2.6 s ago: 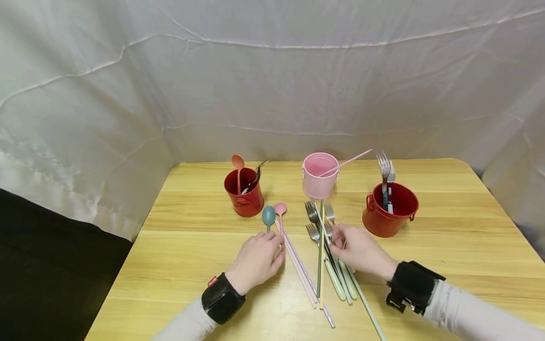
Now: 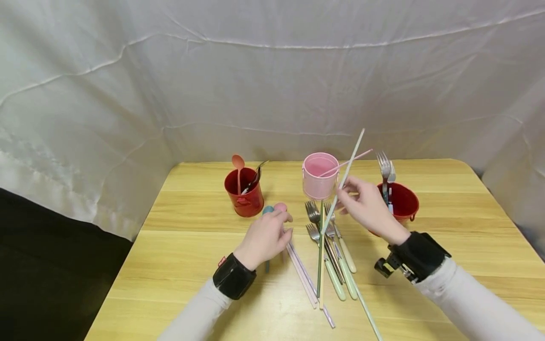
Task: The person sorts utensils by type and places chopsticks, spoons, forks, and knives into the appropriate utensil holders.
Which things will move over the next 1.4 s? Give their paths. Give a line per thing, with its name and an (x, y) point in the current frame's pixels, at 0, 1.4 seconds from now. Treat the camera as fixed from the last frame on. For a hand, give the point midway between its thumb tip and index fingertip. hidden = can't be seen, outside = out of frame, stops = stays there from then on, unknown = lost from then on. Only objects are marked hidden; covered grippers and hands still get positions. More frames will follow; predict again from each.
pale green chopstick: (343, 182) (340, 156)
right hand: (337, 191) (337, 159)

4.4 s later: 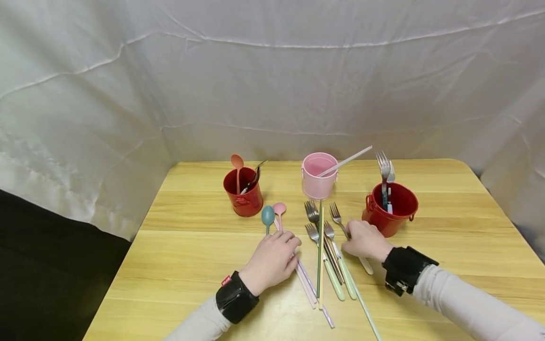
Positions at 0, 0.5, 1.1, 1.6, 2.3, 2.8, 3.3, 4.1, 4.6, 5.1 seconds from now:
cream-handled fork: (349, 237) (357, 237) (360, 219) (384, 197) (415, 177) (407, 183) (395, 190) stops
left hand: (300, 250) (300, 248) (310, 229) (326, 210) (322, 212) (322, 213) (321, 214) (316, 217) (310, 225) (303, 240)
right hand: (349, 243) (354, 237) (357, 219) (384, 188) (412, 176) (404, 187) (409, 185) (367, 198) (346, 222) (341, 250)

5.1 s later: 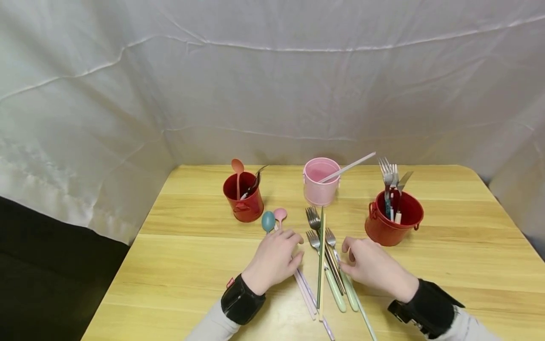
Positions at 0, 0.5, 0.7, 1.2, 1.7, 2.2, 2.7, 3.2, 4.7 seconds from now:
green-handled fork: (341, 267) (342, 268) (344, 268) (350, 262) (358, 241) (368, 217) (384, 205) (443, 190) (402, 200)
left hand: (304, 247) (301, 253) (302, 253) (305, 249) (309, 239) (319, 224) (325, 225) (329, 230) (326, 230)

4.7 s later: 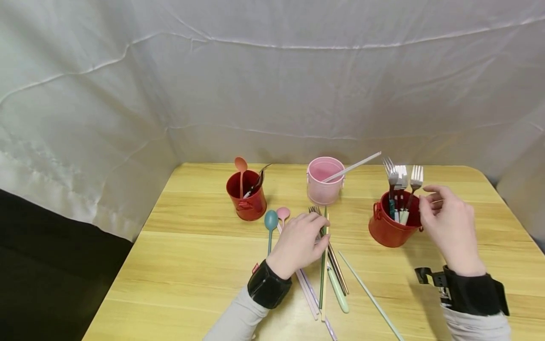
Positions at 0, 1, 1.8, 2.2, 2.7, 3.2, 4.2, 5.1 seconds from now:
pale green chopstick: (371, 297) (371, 297) (371, 298) (375, 299) (381, 298) (385, 271) (366, 205) (369, 142)
left hand: (330, 230) (313, 231) (313, 245) (314, 241) (315, 241) (314, 234) (304, 225) (301, 218)
right hand: (424, 194) (368, 230) (363, 282) (369, 287) (369, 284) (373, 253) (369, 200) (371, 142)

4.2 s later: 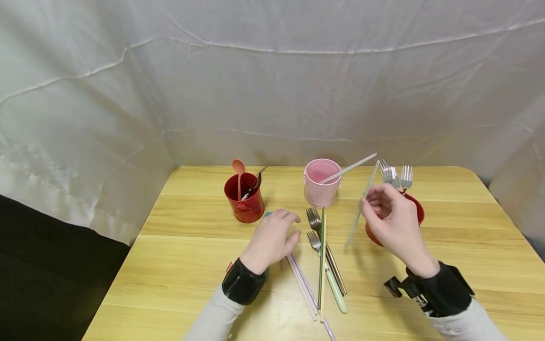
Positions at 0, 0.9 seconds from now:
pale green chopstick: (362, 206) (365, 143)
right hand: (365, 200) (366, 144)

